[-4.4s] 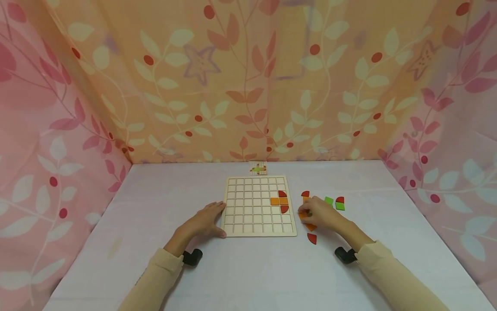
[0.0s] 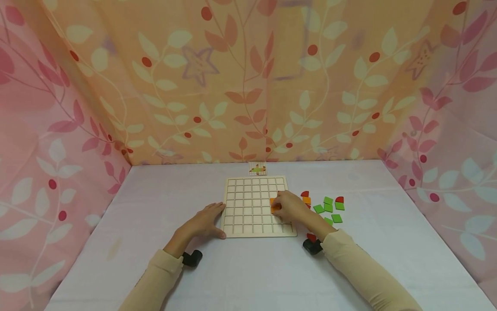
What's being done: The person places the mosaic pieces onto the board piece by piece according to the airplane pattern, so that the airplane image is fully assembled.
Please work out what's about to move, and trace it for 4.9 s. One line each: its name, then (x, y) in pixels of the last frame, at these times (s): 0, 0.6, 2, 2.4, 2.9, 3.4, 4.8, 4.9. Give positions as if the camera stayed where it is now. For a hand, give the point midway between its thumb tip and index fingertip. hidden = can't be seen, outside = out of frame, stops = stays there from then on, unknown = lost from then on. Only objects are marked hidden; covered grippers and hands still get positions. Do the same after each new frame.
green square tile: (328, 200) (328, 200) (328, 200) (327, 200) (328, 200) (327, 200) (310, 192) (308, 192)
right hand: (272, 213) (280, 204) (321, 198) (324, 201) (326, 203) (326, 203) (308, 193) (306, 193)

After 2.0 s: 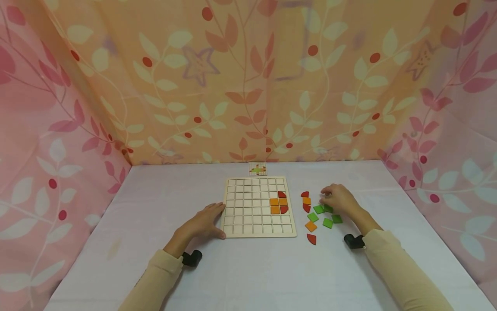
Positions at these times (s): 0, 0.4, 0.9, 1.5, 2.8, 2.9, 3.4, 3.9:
green square tile: (328, 201) (327, 201) (328, 200) (327, 201) (310, 193) (308, 192) (301, 190) (291, 191)
right hand: (321, 199) (324, 202) (326, 203) (326, 203) (308, 194) (307, 193) (299, 192) (289, 192)

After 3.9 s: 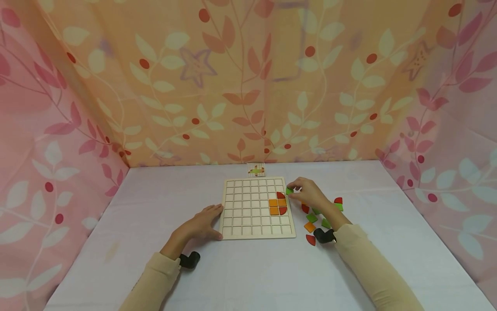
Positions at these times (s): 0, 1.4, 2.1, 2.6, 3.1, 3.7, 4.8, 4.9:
green square tile: (290, 192) (264, 201) stops
right hand: (287, 193) (261, 203) (261, 205) (264, 203) (272, 201) (286, 201) (311, 209) (313, 209)

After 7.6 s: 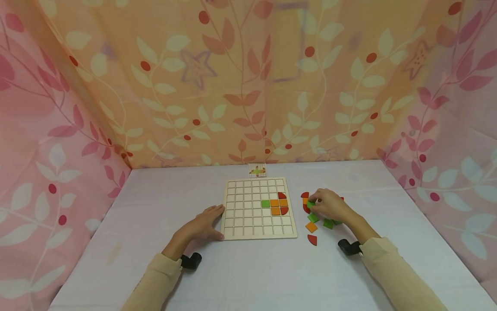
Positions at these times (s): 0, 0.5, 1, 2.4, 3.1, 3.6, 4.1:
green square tile: (311, 205) (304, 204) (298, 203) (279, 203) (266, 207) stops
right hand: (308, 207) (302, 206) (296, 205) (276, 207) (263, 212) stops

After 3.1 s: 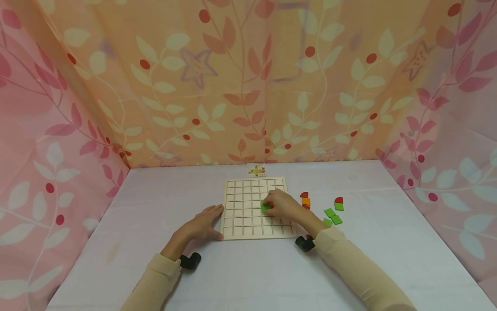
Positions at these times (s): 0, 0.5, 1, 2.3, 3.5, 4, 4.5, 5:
right hand: (263, 212) (262, 214) (263, 214) (267, 209) (315, 203) (327, 207) (336, 208) (342, 211)

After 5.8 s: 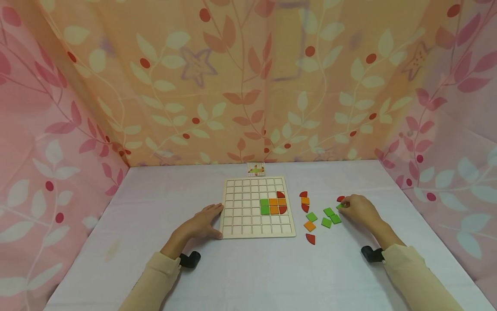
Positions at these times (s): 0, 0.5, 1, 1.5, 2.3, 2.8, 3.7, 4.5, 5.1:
green square tile: (341, 206) (338, 204) (330, 199) (321, 195) (302, 192) (288, 190) (263, 197) (256, 201) (256, 202)
right hand: (342, 211) (338, 207) (329, 201) (320, 197) (302, 195) (286, 193) (261, 198) (253, 203) (254, 204)

